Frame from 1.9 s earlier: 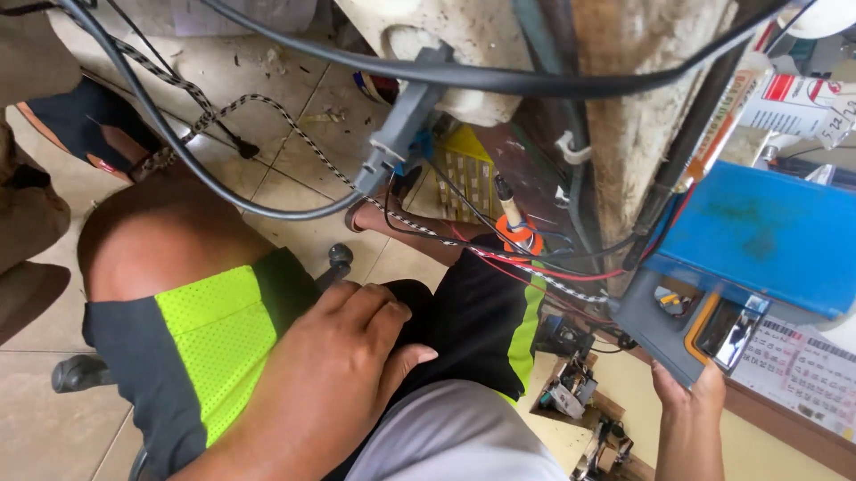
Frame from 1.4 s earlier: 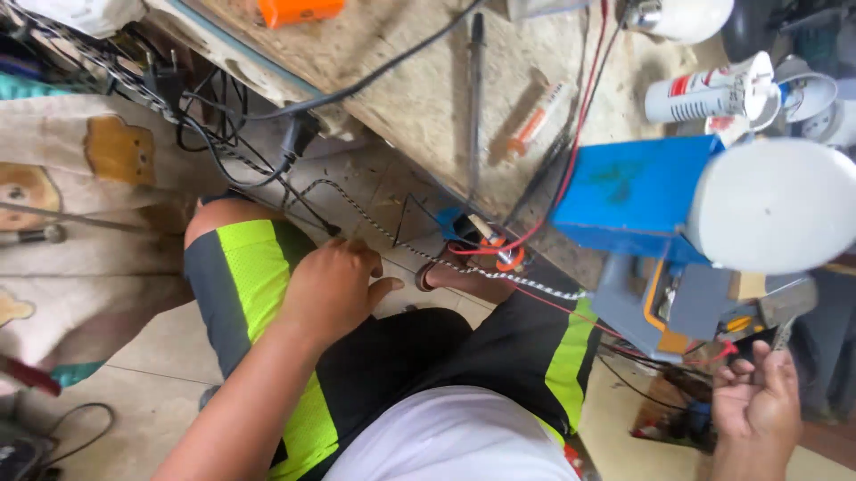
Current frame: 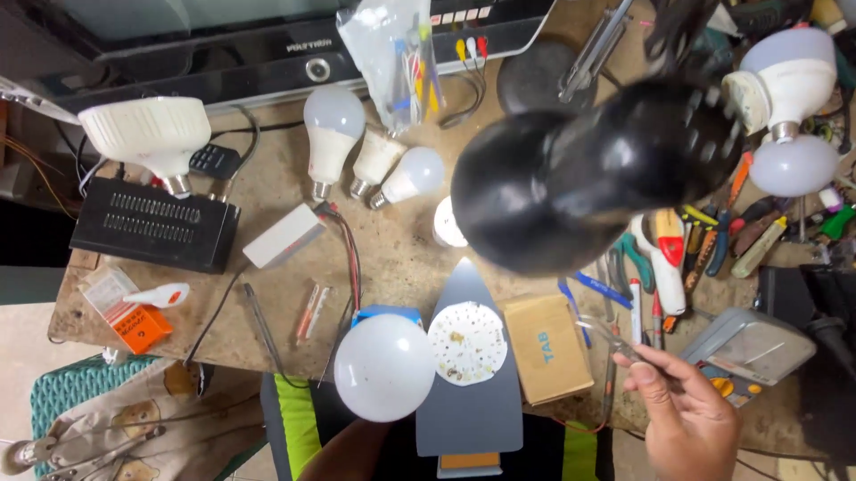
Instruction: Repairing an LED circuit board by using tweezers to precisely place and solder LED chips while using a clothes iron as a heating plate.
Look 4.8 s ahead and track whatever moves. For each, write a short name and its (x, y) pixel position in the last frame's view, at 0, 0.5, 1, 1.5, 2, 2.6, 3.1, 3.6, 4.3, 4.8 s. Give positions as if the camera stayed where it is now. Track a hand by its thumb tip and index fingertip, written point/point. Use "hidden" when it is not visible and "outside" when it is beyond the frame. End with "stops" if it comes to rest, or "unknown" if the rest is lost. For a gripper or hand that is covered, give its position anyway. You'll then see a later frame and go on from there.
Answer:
silver tweezers: (621, 347) outside (636, 471) (620, 401) (670, 374) (656, 400) (637, 409) (643, 409) (632, 413) (595, 378)
long black tweezers: (333, 345) (333, 345) (333, 345) (333, 345) (333, 345) (278, 404) outside (392, 415) (458, 401) (456, 402)
left hand: outside/(439, 452) (427, 445)/(420, 402) (386, 455)/(379, 438) (337, 436)/(334, 429) (333, 382)/(321, 368) (268, 432)/(264, 426) outside (415, 448)/(394, 432) (473, 425)/(467, 423) (474, 421)/(466, 415)
right hand: (640, 364)/(638, 349) outside outside/(649, 470) (634, 420)/(642, 410) (667, 404)/(680, 374) (654, 427)/(663, 401) (644, 434)/(641, 409) (652, 438)/(648, 415) (626, 437)/(635, 414) (599, 401)/(601, 375)

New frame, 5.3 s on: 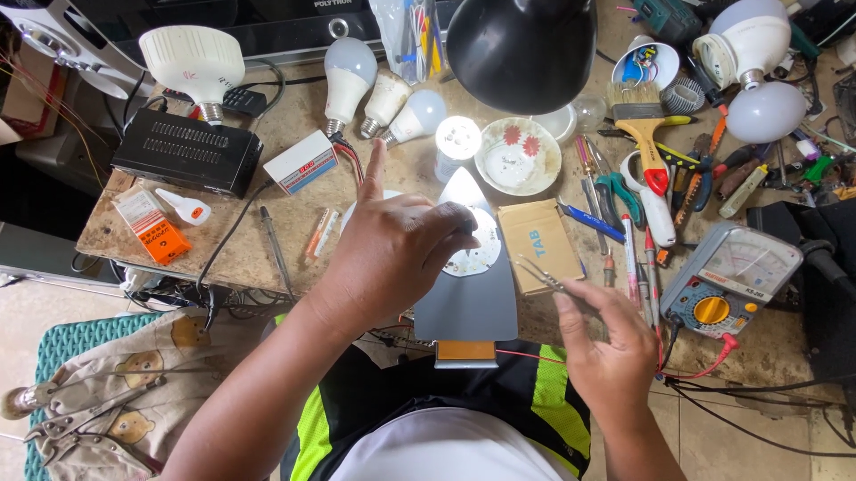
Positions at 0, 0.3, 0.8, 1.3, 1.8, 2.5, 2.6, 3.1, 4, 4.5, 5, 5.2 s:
silver tweezers: (558, 286) (518, 293) (513, 290) (514, 288) (514, 287) (507, 298) (507, 297) (510, 294) (497, 294) (498, 293) (522, 280) (587, 254)
left hand: (476, 232)/(463, 233) (475, 236)/(461, 234) (476, 237)/(463, 234) (474, 236)/(460, 236) (473, 236)/(459, 237) (467, 232)/(456, 242) (465, 231)/(454, 242) (464, 225)/(448, 239) (460, 226)/(449, 234) (459, 228)/(446, 229) stops
right hand: (561, 306)/(567, 289) (526, 312)/(530, 296) (521, 309)/(523, 292) (521, 305)/(522, 289) (522, 307)/(525, 289) (510, 314)/(515, 298) (510, 316)/(515, 300) (513, 317)/(517, 296) (501, 314)/(505, 294) (501, 316)/(504, 295) (535, 312)/(537, 286) (597, 281)/(601, 259)

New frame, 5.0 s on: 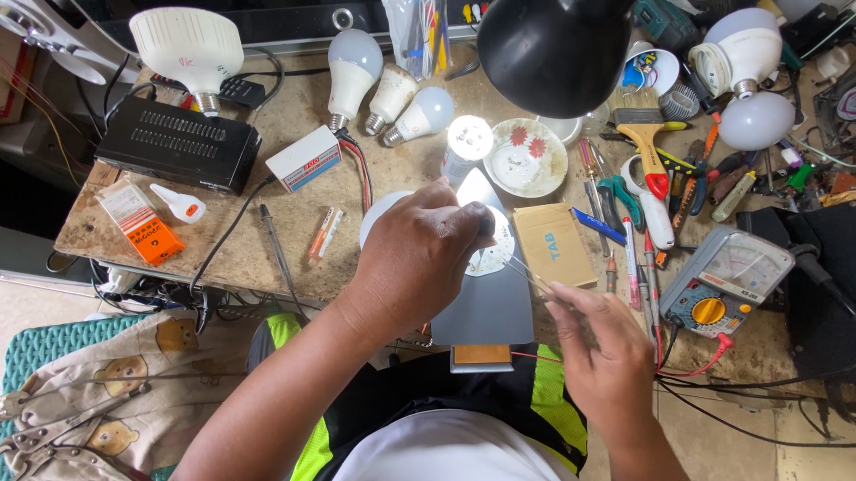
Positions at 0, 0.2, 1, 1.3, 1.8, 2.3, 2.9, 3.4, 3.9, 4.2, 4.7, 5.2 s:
silver tweezers: (540, 283) (604, 258) (643, 270) (634, 276) (605, 282) stops
long black tweezers: (484, 224) (482, 227) (482, 227) (486, 230) (487, 356) (605, 343) (695, 333) (601, 252) (589, 257) (582, 257) (578, 259) (564, 253)
flux tube with orange and white label: (325, 234) (325, 234) (325, 234) (325, 234) (325, 234) (325, 234) (302, 185) (449, 172) (473, 199) (473, 205) (471, 201) (473, 209)
left hand: (485, 233)/(474, 233) (488, 231)/(478, 232) (488, 233)/(485, 236) (493, 237)/(489, 240) (542, 339)/(543, 333) (375, 300)/(368, 276) (300, 199)/(299, 174) (431, 194)/(459, 182) (453, 206)/(482, 194) (457, 209)/(482, 199) (454, 208)/(483, 204) (465, 208)/(486, 210)
right hand: (555, 316)/(556, 290) (614, 285)/(619, 263) (649, 290)/(650, 277) (638, 292)/(636, 279) (620, 318)/(647, 298) (642, 359)/(642, 344) (678, 325)/(694, 326) (593, 262)/(605, 254) (577, 266)/(592, 261) (574, 268)/(588, 260) (570, 269)/(585, 261) (576, 263)/(578, 258)

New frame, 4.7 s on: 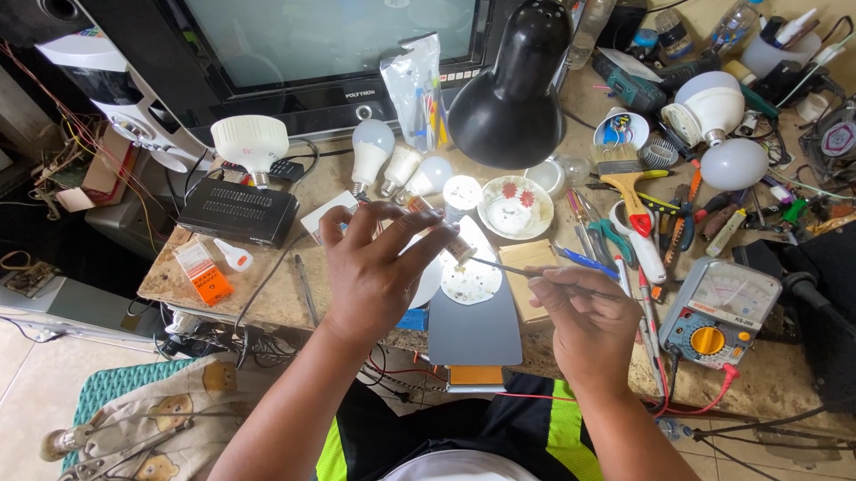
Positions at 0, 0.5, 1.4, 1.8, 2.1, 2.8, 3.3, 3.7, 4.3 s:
long black tweezers: (538, 277) (531, 275) (556, 337) (549, 339) (544, 336) (521, 324) stops
flux tube with orange and white label: (441, 231) (439, 235) (362, 239) (373, 249) stops
left hand: (430, 238)/(449, 232) (434, 235)/(446, 234) (371, 243)/(357, 239) (375, 253)/(370, 239) (373, 255)/(369, 243) stops
right hand: (532, 286)/(543, 279) (542, 283)/(544, 279) (558, 346)/(559, 334) (550, 351)/(554, 335) (545, 350)/(547, 338) (523, 341)/(522, 330) stops

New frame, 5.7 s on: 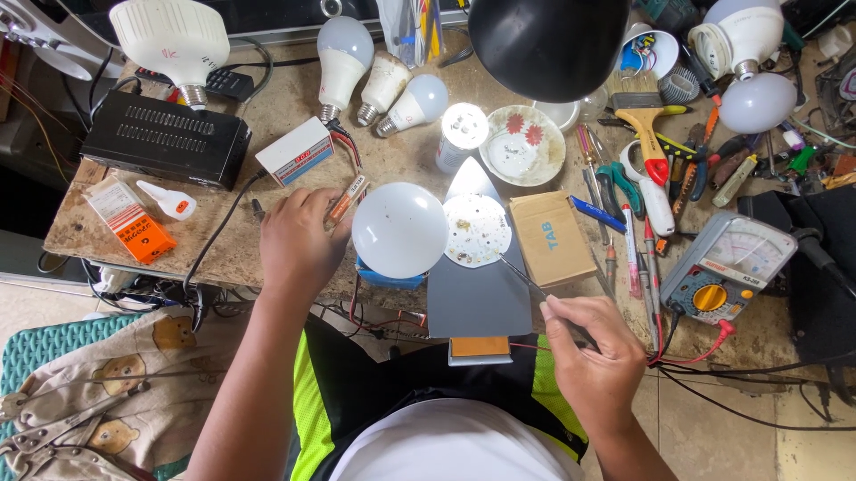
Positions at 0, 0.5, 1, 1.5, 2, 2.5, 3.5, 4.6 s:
silver tweezers: (601, 271) (601, 271) (601, 271) (601, 271) (601, 271) (595, 268) (618, 286) (537, 278)
long black tweezers: (542, 294) (583, 267) (555, 235) (495, 185) (464, 176) (475, 207) (492, 224) (496, 233)
left hand: (346, 219)/(334, 193) (518, 274)/(540, 256) (549, 222)/(566, 222) (501, 190)/(496, 188) (490, 192)/(473, 193) (495, 224)/(489, 213) (500, 242)/(494, 240) (498, 241)/(483, 244)
right hand: (546, 310)/(548, 305) (593, 296)/(595, 281) (620, 284)/(667, 255) (441, 321)/(465, 213) (475, 313)/(497, 206) (588, 280)/(602, 267) (637, 311)/(634, 300) (541, 294)/(546, 279)

